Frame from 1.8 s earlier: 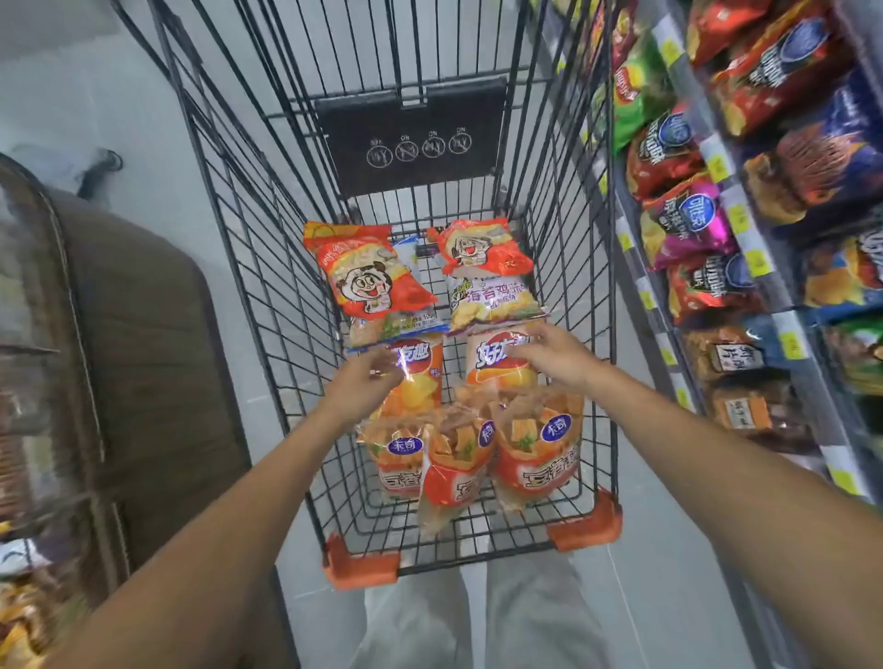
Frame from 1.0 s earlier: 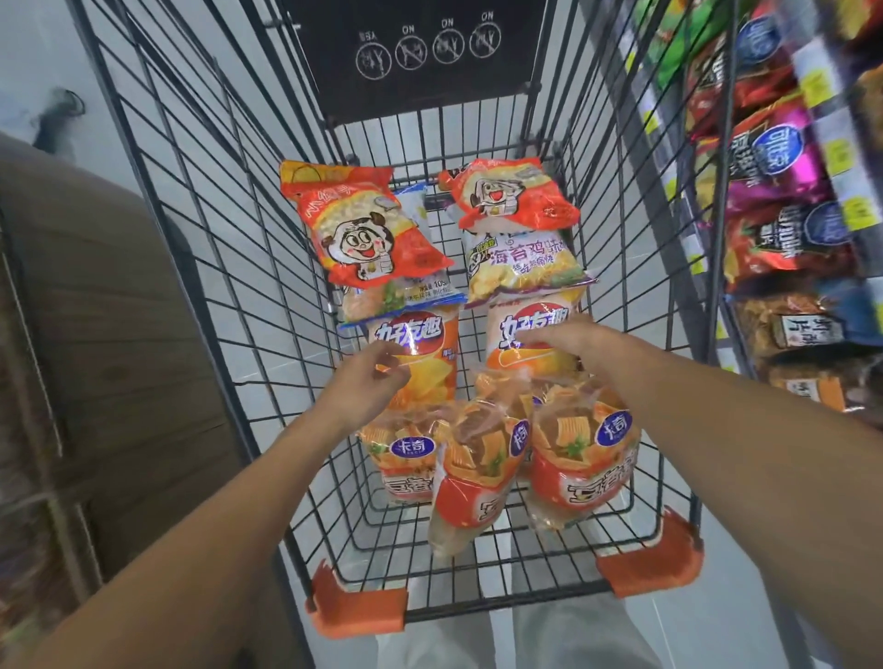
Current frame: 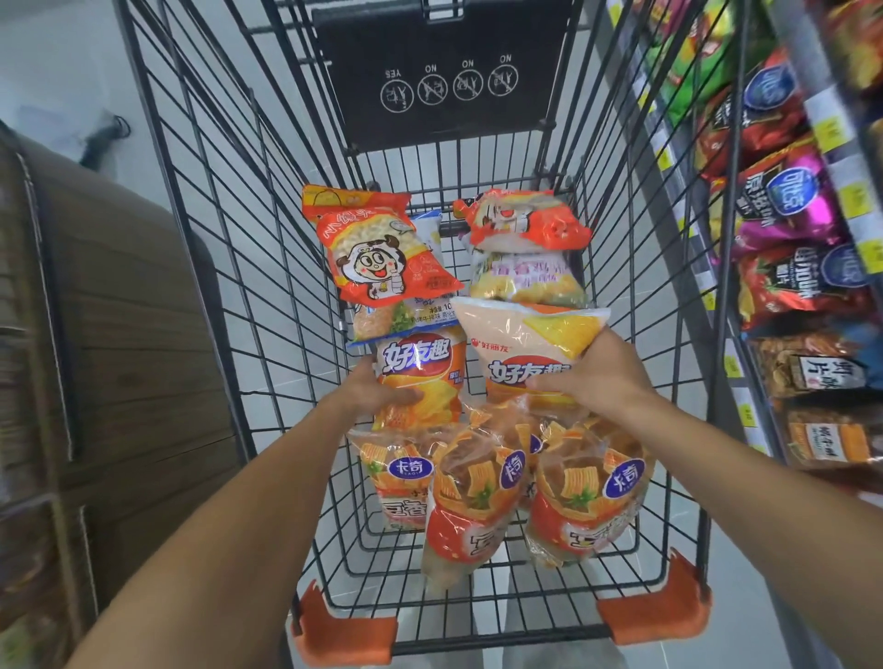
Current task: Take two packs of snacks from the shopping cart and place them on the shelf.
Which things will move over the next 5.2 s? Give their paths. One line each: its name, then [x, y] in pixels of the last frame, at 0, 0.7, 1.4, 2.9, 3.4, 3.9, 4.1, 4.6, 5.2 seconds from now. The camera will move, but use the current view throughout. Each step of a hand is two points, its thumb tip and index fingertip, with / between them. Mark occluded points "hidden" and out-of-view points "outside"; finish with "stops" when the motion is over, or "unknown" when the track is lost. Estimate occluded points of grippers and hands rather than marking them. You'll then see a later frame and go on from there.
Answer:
orange and cream chip bag: [531, 361] [528, 349] [550, 334] hidden hidden hidden hidden hidden hidden
left hand: [423, 398]/[391, 363] [434, 410]/[400, 367] [425, 406]/[382, 346] unknown
right hand: [525, 383]/[554, 343] [526, 365]/[555, 318] [550, 359]/[586, 309] unknown

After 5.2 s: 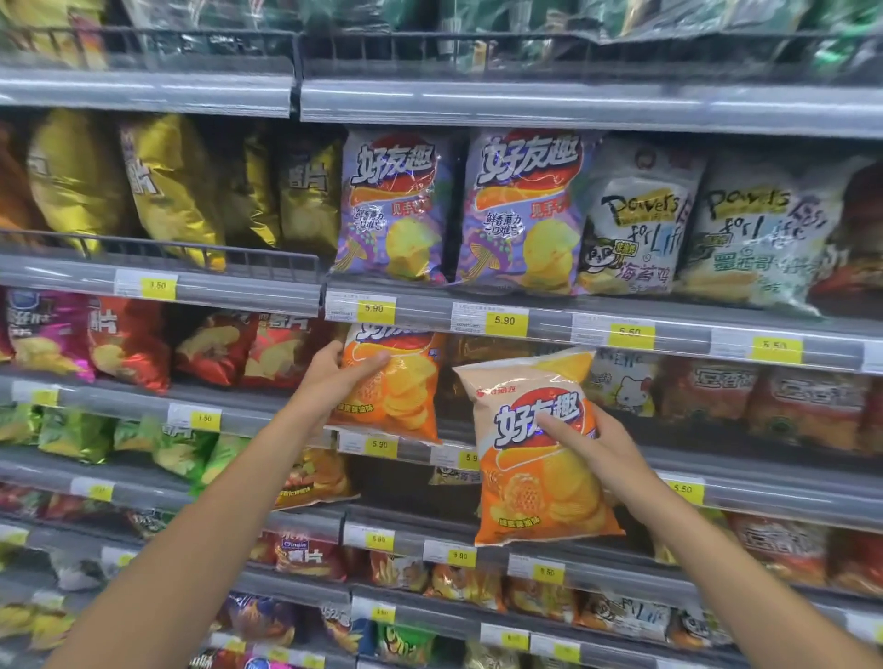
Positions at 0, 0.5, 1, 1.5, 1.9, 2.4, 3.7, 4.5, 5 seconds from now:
orange and cream chip bag: [538, 448] [525, 440] [505, 403] [504, 378] [491, 380] [489, 382] [516, 400] hidden hidden
left hand: [393, 354]/[368, 348] [393, 360]/[370, 331] [387, 359]/[377, 335] [390, 356]/[377, 336] [388, 359]/[372, 335] [385, 366]/[368, 348] outside/[274, 632] unknown
right hand: [543, 419]/[544, 404] [530, 403]/[529, 393] [515, 366]/[516, 379] [516, 334]/[546, 340] [504, 334]/[528, 344] [493, 348]/[515, 373] [437, 626]/[414, 558] outside unknown

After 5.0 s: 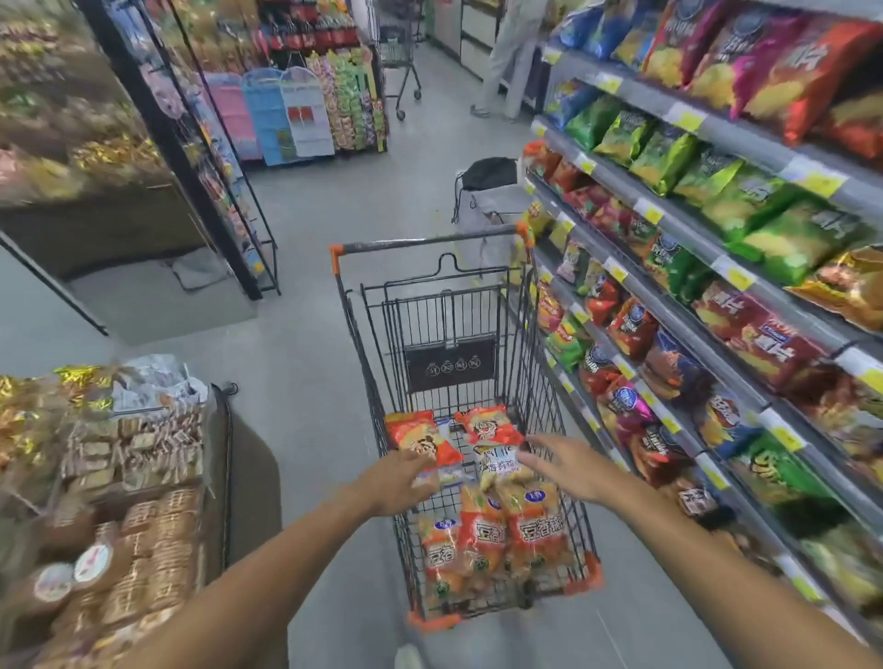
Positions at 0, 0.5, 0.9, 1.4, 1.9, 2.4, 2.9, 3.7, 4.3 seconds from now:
white snack bag with blue trim: [439, 473] [439, 473] [439, 473] [439, 473] [439, 473] [439, 473] [449, 471] [434, 466] [428, 414]
white snack bag with purple trim: [499, 461] [499, 461] [499, 461] [499, 465] [496, 463] [499, 481] [500, 478] [505, 452] [514, 394]
left hand: [442, 487]/[431, 462] [440, 466]/[434, 457] [448, 464]/[439, 461] [447, 490]/[443, 490] [438, 499]/[425, 485] [433, 480]/[428, 474] [435, 465]/[429, 473] [450, 453]/[430, 471] [432, 420]/[423, 419]
right hand: [515, 454]/[528, 435] [498, 456]/[513, 452] [504, 449]/[518, 444] [499, 450]/[516, 455] [490, 447]/[512, 460] [492, 458]/[505, 487] [491, 455]/[503, 479] [496, 440]/[515, 438] [509, 393]/[537, 375]

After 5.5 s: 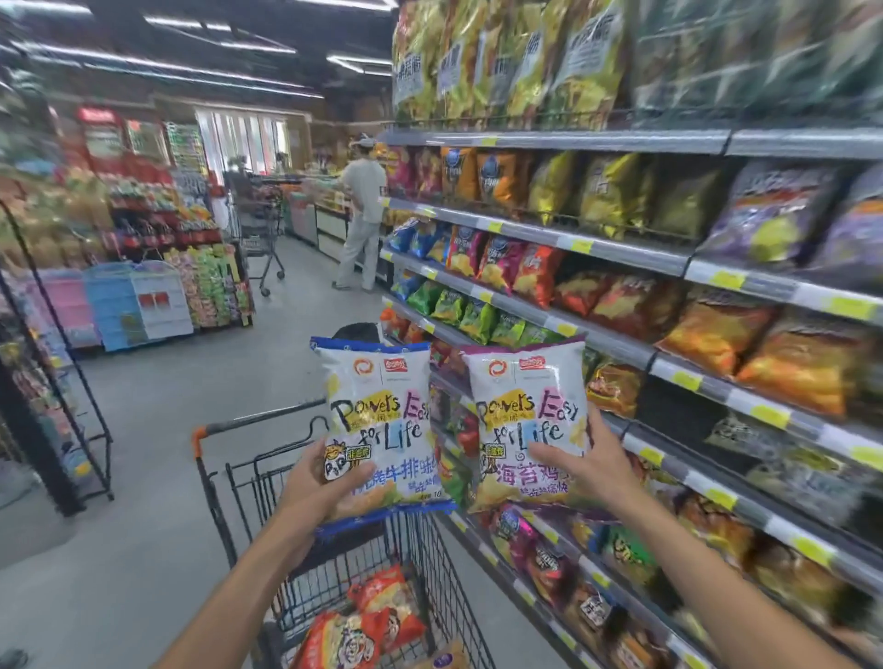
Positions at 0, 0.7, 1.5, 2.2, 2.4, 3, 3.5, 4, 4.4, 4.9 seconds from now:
white snack bag with blue trim: [379, 433] [725, 429] outside outside outside outside outside [863, 430] [856, 429] [850, 429]
white snack bag with purple trim: [528, 425] outside outside outside outside outside outside outside outside outside
left hand: [387, 469]/[357, 425] [845, 506]/[766, 434] outside outside outside outside outside outside outside outside
right hand: [541, 456]/[570, 398] outside outside outside outside outside outside outside outside outside

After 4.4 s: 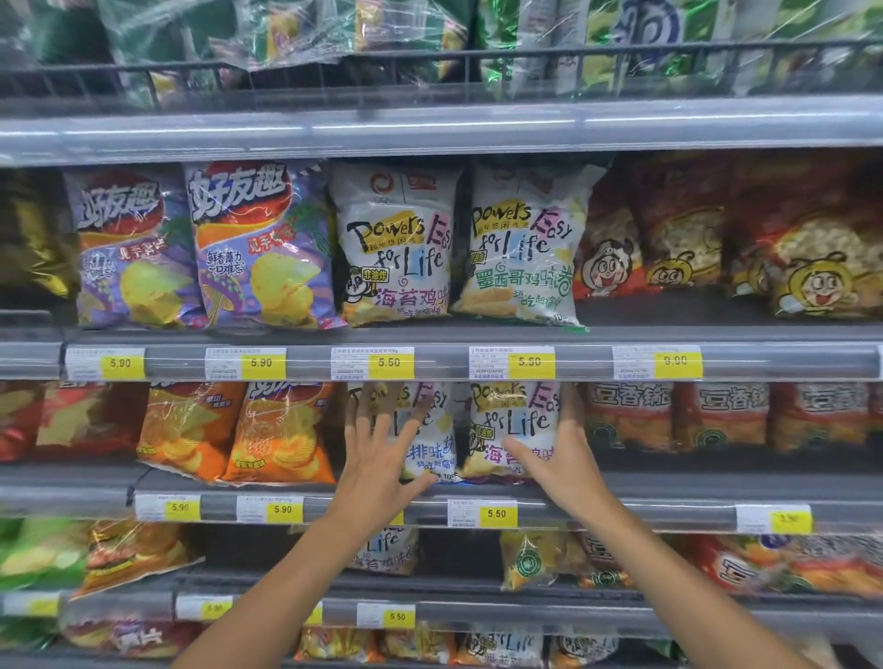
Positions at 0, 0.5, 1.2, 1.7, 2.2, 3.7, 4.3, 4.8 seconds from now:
white snack bag with blue trim: [411, 429] [411, 431] [391, 428] stops
left hand: [431, 481]/[415, 414] [432, 466]/[412, 415] outside outside unknown
right hand: [502, 439]/[532, 443] [515, 451]/[539, 434] [298, 655]/[287, 592] outside unknown

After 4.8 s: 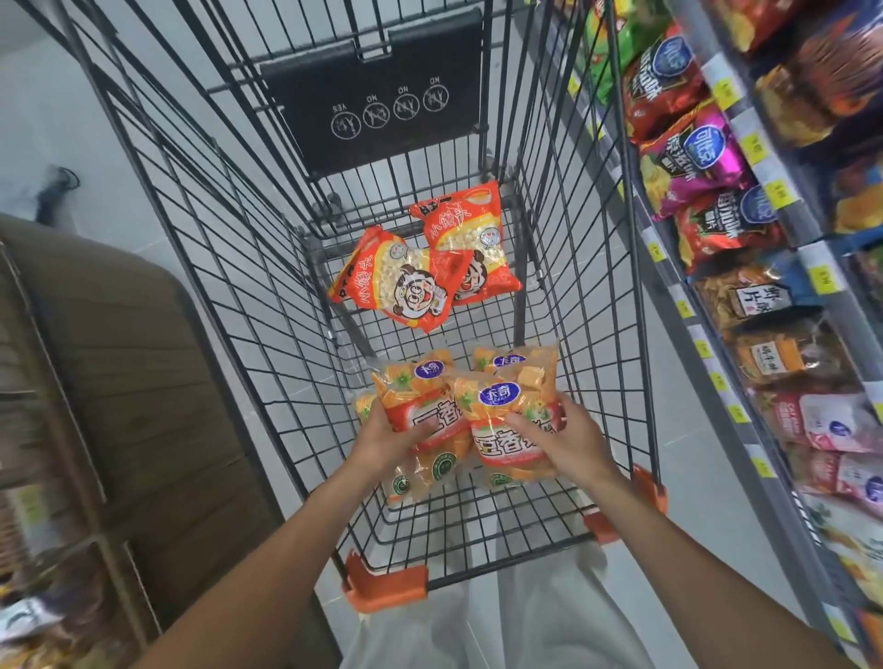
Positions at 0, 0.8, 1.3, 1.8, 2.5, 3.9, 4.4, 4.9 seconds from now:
orange and red rice cracker pack: [424, 418] [195, 117] hidden hidden hidden hidden hidden hidden
orange and red rice cracker pack: [508, 428] [812, 132] hidden hidden hidden hidden hidden hidden
left hand: [435, 425]/[405, 398] [177, 184]/outside unknown

